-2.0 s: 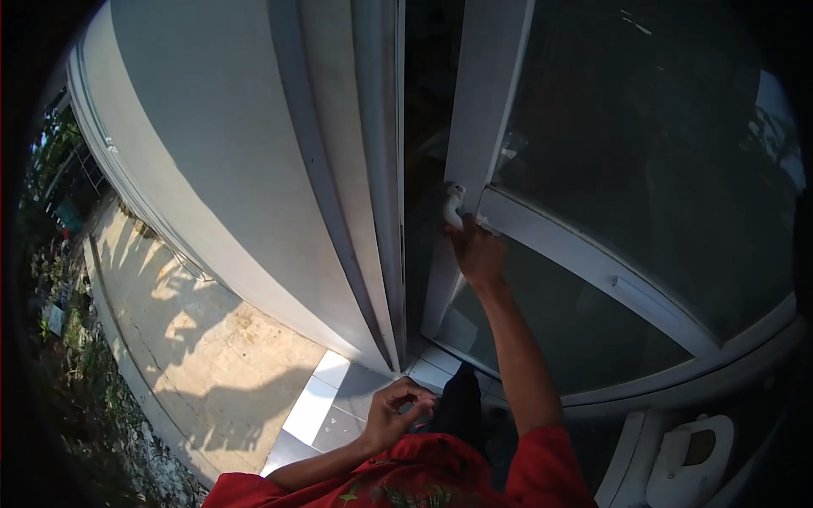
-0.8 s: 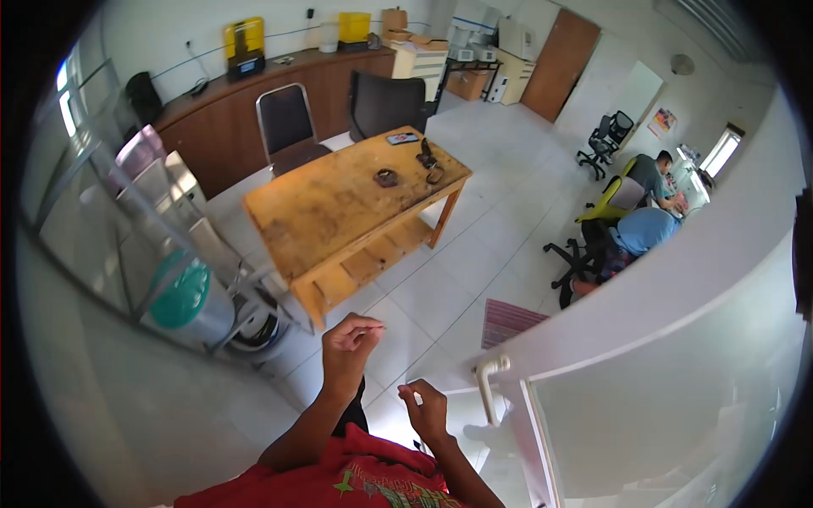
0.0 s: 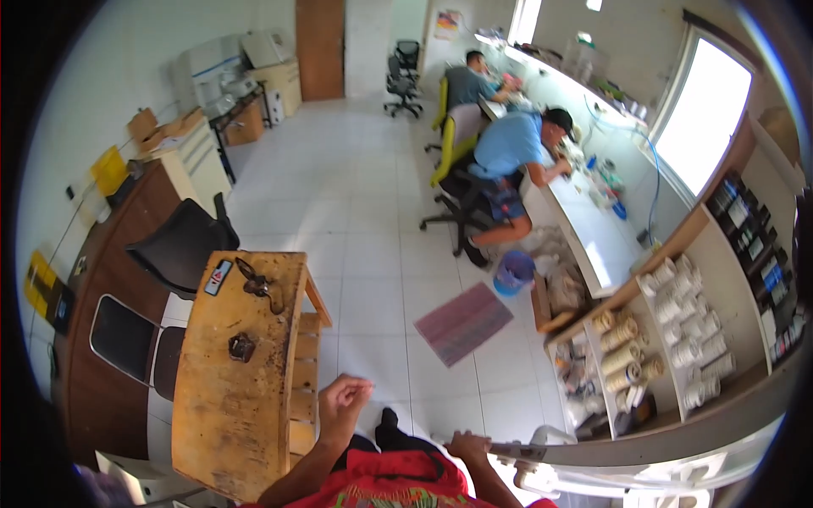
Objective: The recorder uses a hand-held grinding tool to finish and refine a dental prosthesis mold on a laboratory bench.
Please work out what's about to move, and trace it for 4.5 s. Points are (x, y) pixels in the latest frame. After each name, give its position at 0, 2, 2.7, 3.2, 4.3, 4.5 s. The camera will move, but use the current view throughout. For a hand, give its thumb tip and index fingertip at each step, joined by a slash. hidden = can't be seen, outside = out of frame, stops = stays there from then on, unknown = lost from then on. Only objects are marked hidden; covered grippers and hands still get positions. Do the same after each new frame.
white-framed glass door: (622, 483) outside outside hidden hidden hidden
left hand: (369, 390)/(368, 385) (492, 425)/(495, 424) (518, 437)/(521, 437) (465, 304)/(466, 304) (363, 127)/(364, 127) (361, 119)/(361, 120)
right hand: (442, 444)/(458, 435) outside outside (508, 441)/(510, 437) (407, 205)/(409, 208) (380, 130)/(380, 129)

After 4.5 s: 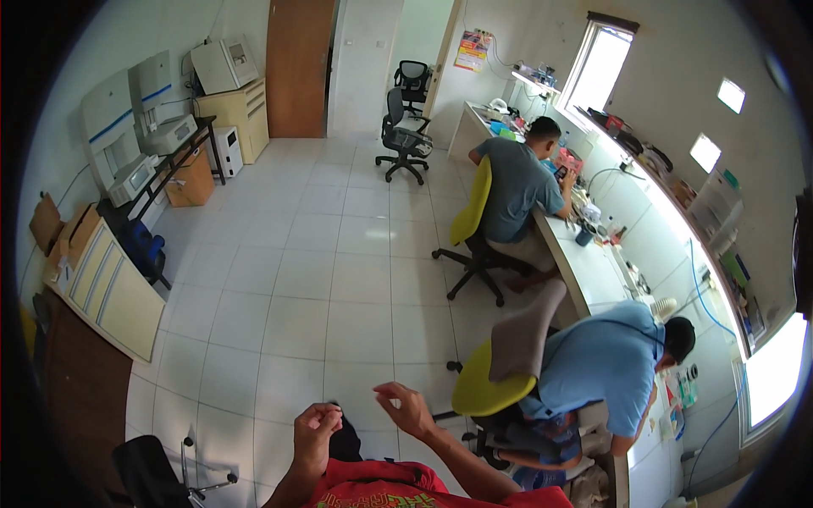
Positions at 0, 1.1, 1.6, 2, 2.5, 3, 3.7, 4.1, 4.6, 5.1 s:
left hand: (337, 413)/(337, 410) (397, 170)/(400, 173) (407, 140)/(407, 142) (426, 118)/(427, 120) (455, 115)/(456, 117) (472, 118)/(472, 119) (488, 129)/(490, 129) (489, 132)/(493, 131) (489, 132)/(493, 130) (454, 128)/(453, 128)
right hand: (381, 398)/(379, 390) (406, 163)/(406, 160) (416, 134)/(416, 133) (447, 125)/(447, 124) (472, 121)/(472, 120) (481, 124)/(481, 125) (492, 132)/(492, 133) (491, 134)/(492, 134) (486, 129)/(488, 130) (460, 157)/(456, 158)

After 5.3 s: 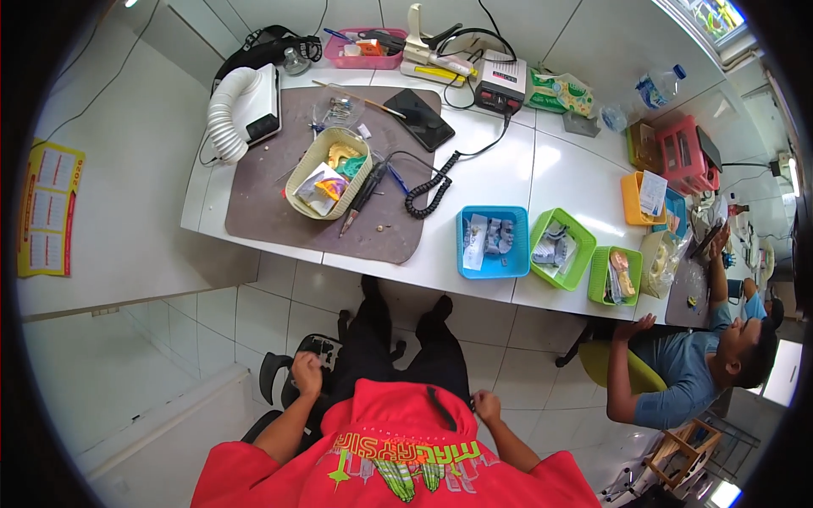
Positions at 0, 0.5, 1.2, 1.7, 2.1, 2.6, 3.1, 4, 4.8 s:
black office chair with worn seat: (309, 362) (347, 397) (347, 368) (345, 364) (338, 299) stops
left hand: (311, 361)/(314, 361) (283, 392)/(274, 371) (275, 359)/(266, 333) (282, 330)/(273, 314) (298, 309)/(289, 287) (333, 296)/(341, 282) (273, 386)/(275, 387) (232, 322)/(239, 324) (231, 313)/(247, 320)
right hand: (471, 395)/(473, 397) (474, 473)/(481, 466) (428, 393)/(426, 399) (439, 365)/(438, 370) (409, 327)/(430, 318) (391, 295)/(394, 300) (419, 232)/(420, 227) (441, 235)/(442, 235) (427, 229)/(430, 225)

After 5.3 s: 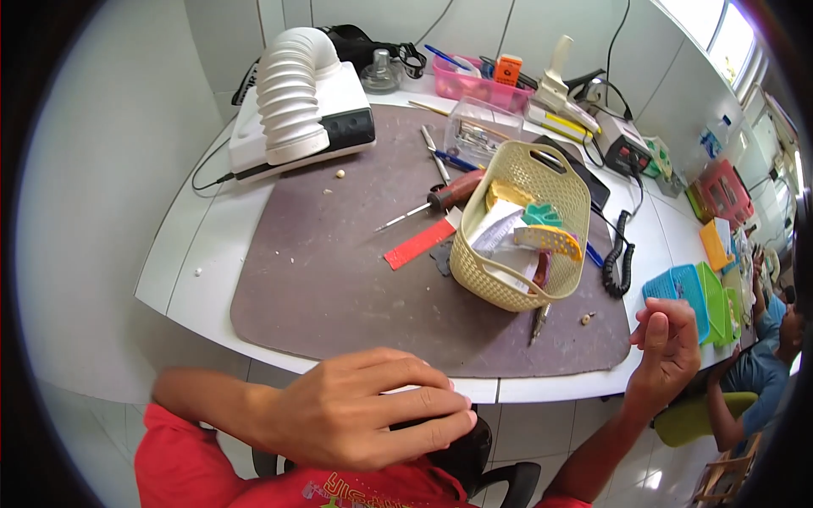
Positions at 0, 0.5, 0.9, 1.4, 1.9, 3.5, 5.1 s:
beige woven plastic basket: (521, 226) (524, 210) (500, 157) (495, 143) stops
metal tray with orange and purple dental impression: (549, 240) (549, 240) (549, 240) (511, 141) (537, 97) (481, 281) (494, 263)
left hand: (448, 444)/(469, 420) (473, 272)/(472, 239) (472, 196)/(471, 162) (440, 337)/(469, 301) (437, 319)/(451, 292) (395, 260)/(415, 251) (472, 275)/(513, 226)
right hand: (662, 309)/(655, 304) (551, 268)/(580, 216) (535, 183)/(544, 157) (522, 149)/(531, 139) (560, 104)/(555, 100) (638, 276)/(638, 266) (585, 310)/(584, 303)

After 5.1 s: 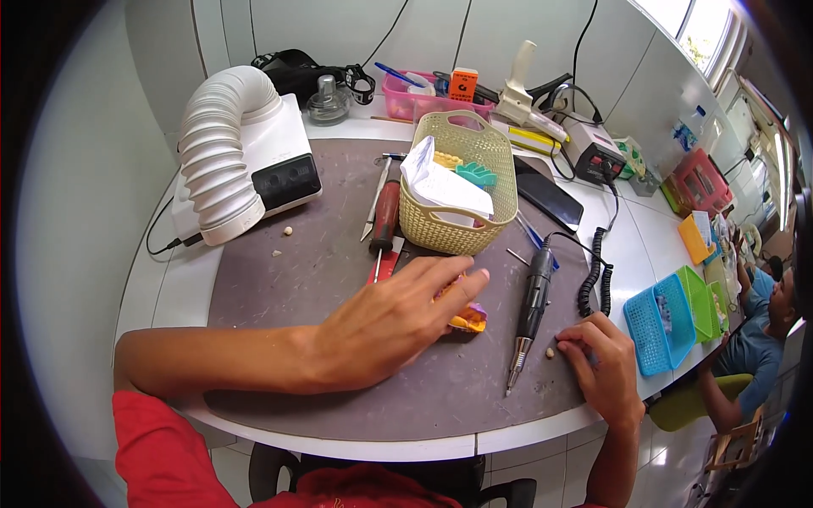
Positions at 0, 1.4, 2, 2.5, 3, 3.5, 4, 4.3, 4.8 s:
metal tray with orange and purple dental impression: (465, 317) (447, 297) (465, 308) (461, 301) (459, 289) (453, 278) stops
small beige tooth crown: (550, 353) (550, 353) (556, 349) (561, 322) (564, 296) stops
tiny dark metal dental piece: (569, 348) (569, 348) (569, 348) (569, 348) (560, 338) (485, 332) (450, 346) (450, 346) (442, 349)
left hand: (443, 328)/(484, 277) (457, 251)/(431, 204) (441, 333)/(490, 293) (438, 313)/(480, 270) (431, 304)/(477, 268) (445, 357)/(451, 340) (439, 350)/(440, 337) (440, 350)/(436, 343) (440, 354)/(443, 323)
right hand: (567, 345)/(566, 338) (551, 372)/(561, 344) (553, 358)/(558, 341) (574, 305)/(574, 301) (569, 341)/(572, 337) (506, 335)/(498, 327) (470, 345)/(473, 331) (555, 312)/(536, 296) (545, 328)/(530, 315)

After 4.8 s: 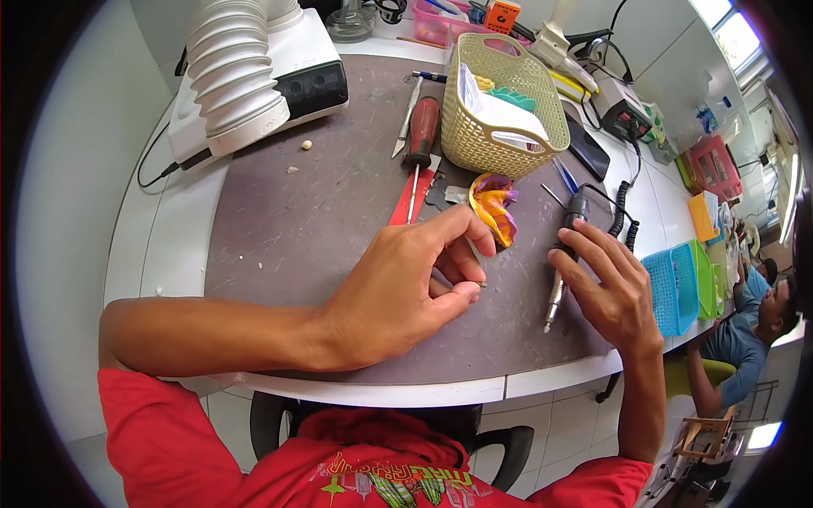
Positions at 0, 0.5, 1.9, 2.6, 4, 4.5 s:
black rotary grinding handpiece: (568, 249) (737, 251) (604, 345) (599, 337) (621, 338) (610, 344)
tiny dark metal dental piece: (483, 284) hidden (466, 272) stops
left hand: (478, 290)/(483, 256) (461, 301)/(477, 296) (601, 385)/(591, 352) (597, 379)/(586, 345) (610, 385)/(606, 339) (602, 380)/(598, 351)
right hand: (572, 273)/(561, 258) (721, 245)/(744, 219) (641, 302)/(631, 295) (610, 209)/(606, 190) (615, 59)/(624, 79) (527, 50)/(536, 59)

